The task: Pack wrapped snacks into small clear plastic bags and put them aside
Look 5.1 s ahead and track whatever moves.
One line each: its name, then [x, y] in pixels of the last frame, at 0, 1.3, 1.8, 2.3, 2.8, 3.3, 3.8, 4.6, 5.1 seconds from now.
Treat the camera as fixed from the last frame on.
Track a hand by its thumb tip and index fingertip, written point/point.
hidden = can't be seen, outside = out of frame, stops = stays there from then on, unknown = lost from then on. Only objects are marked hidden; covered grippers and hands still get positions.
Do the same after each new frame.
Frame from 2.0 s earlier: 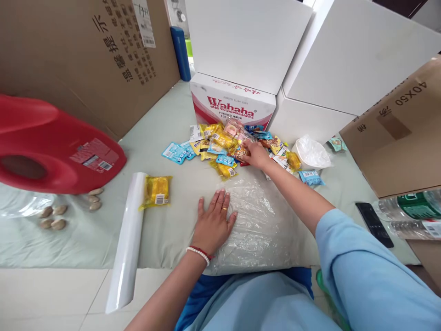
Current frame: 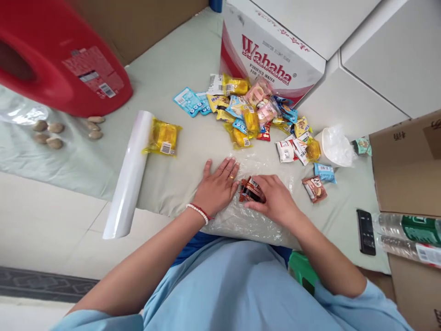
clear plastic film sheet: [252, 216] [252, 216] [252, 216] [254, 207] [263, 184] [256, 180] [262, 181] [250, 181] [247, 183]
brown snack packet: [248, 195] [248, 195] [248, 195] [248, 195] [248, 195] [247, 192] [255, 195] [246, 185] [246, 185]
left hand: [238, 181]/[241, 165] [240, 182]/[241, 164] [225, 181]/[230, 165] [209, 219]/[212, 222] [229, 177]/[223, 178] [212, 165]/[211, 156] [253, 194]/[260, 190] [244, 196]/[251, 199] [234, 167]/[224, 157]
right hand: [246, 199]/[247, 175] [258, 201]/[252, 184] [279, 212]/[277, 203] [282, 234]/[278, 235] [290, 194]/[285, 194] [256, 201]/[250, 189] [269, 168]/[271, 158] [252, 198]/[243, 185] [248, 204]/[241, 186]

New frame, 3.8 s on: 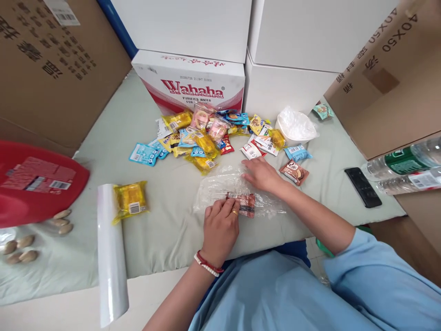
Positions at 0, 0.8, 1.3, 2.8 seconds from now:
clear plastic film sheet: [238, 193] [225, 199] [225, 203] [230, 202]
brown snack packet: [243, 206] [231, 201] stops
brown snack packet with dark stripe: [243, 203] [230, 199] stops
left hand: [235, 209]/[241, 202] [228, 215]/[238, 214] [208, 192]/[198, 187] [223, 212]/[225, 202]
right hand: [243, 176]/[242, 165] [237, 213]/[224, 204] [236, 220]/[223, 206] [234, 189]/[231, 193]

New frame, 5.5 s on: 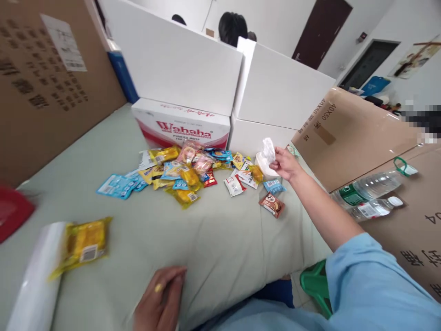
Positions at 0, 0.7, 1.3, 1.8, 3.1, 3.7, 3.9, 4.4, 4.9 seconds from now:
clear plastic film sheet: [268, 156] [220, 248] [222, 252] [219, 250] [224, 239] [225, 234] [218, 236] [208, 233] [210, 241]
right hand: [264, 155]/[268, 156] [228, 237]/[233, 236] [239, 243]/[242, 242] [231, 250]/[229, 249] [234, 232]/[234, 232] [234, 232]/[233, 231] [238, 230]/[237, 228] [248, 225]/[247, 225] [205, 261]/[203, 243]

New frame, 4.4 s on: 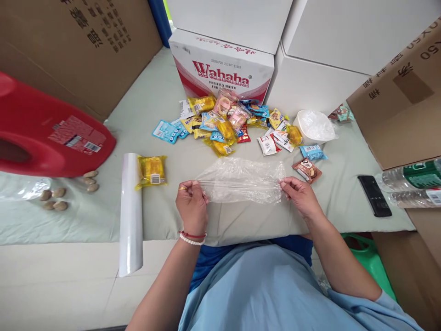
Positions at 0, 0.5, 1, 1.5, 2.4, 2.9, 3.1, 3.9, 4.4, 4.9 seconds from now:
clear plastic film sheet: [241, 182] [244, 187] [242, 187] [270, 185] [262, 195] [268, 195] [263, 194] [244, 174] [245, 176] [249, 181]
left hand: [200, 180]/[198, 185] [223, 181]/[217, 181] [230, 182]/[237, 192] [245, 194]/[236, 203] [263, 189]/[256, 192] [262, 188]/[255, 190] [246, 183]/[236, 186] [251, 190]/[254, 181] [221, 190]/[211, 201] [239, 197]/[246, 182]
right hand: [280, 183]/[278, 183] [240, 202]/[238, 188] [256, 185]/[253, 191] [282, 177]/[283, 183] [275, 188]/[272, 193] [277, 184]/[276, 189] [284, 183]/[283, 188] [257, 164]/[259, 168] [268, 161]/[269, 165] [267, 162]/[268, 166]

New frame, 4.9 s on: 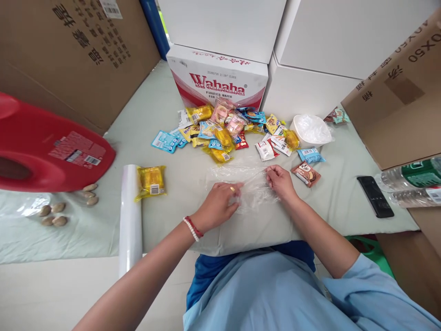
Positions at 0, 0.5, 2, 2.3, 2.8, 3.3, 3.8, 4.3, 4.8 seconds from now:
clear plastic film sheet: [248, 187] [244, 202] [251, 204] [258, 204] [259, 204] [246, 205] [247, 213] stops
bunch of light blue sachets: [168, 141] [168, 141] [168, 141] [168, 141] [168, 141] [168, 141] [163, 142] [186, 162] [186, 158]
left hand: [239, 203]/[245, 188] [213, 220]/[222, 217] [214, 212]/[219, 198] [238, 194]/[240, 188] [245, 199]/[241, 180] [227, 194]/[221, 176] [226, 194]/[219, 176] [226, 193]/[221, 177] [225, 194]/[221, 179]
right hand: [265, 167]/[266, 171] [268, 169]/[270, 170] [311, 208]/[307, 205] [291, 205]/[292, 204] [307, 230]/[307, 233] [258, 182]/[254, 169] [167, 148]/[167, 136] [185, 172]/[179, 160] [185, 164]/[187, 154]

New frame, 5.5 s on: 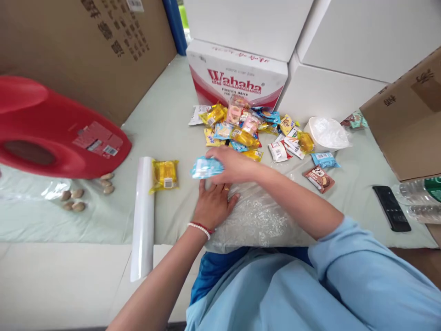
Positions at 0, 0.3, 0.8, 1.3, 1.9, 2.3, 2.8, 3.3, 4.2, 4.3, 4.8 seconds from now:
clear plastic film sheet: [258, 221] [258, 221] [258, 221] [258, 221] [258, 221] [258, 221] [258, 221] [258, 221] [258, 221] [258, 221] [253, 207]
bunch of light blue sachets: [238, 181] [257, 193] [254, 196] stops
single light blue sachet: [238, 146] [238, 146] [238, 146] [238, 146] [234, 145] [247, 181] [255, 194] [249, 193] [255, 195] stops

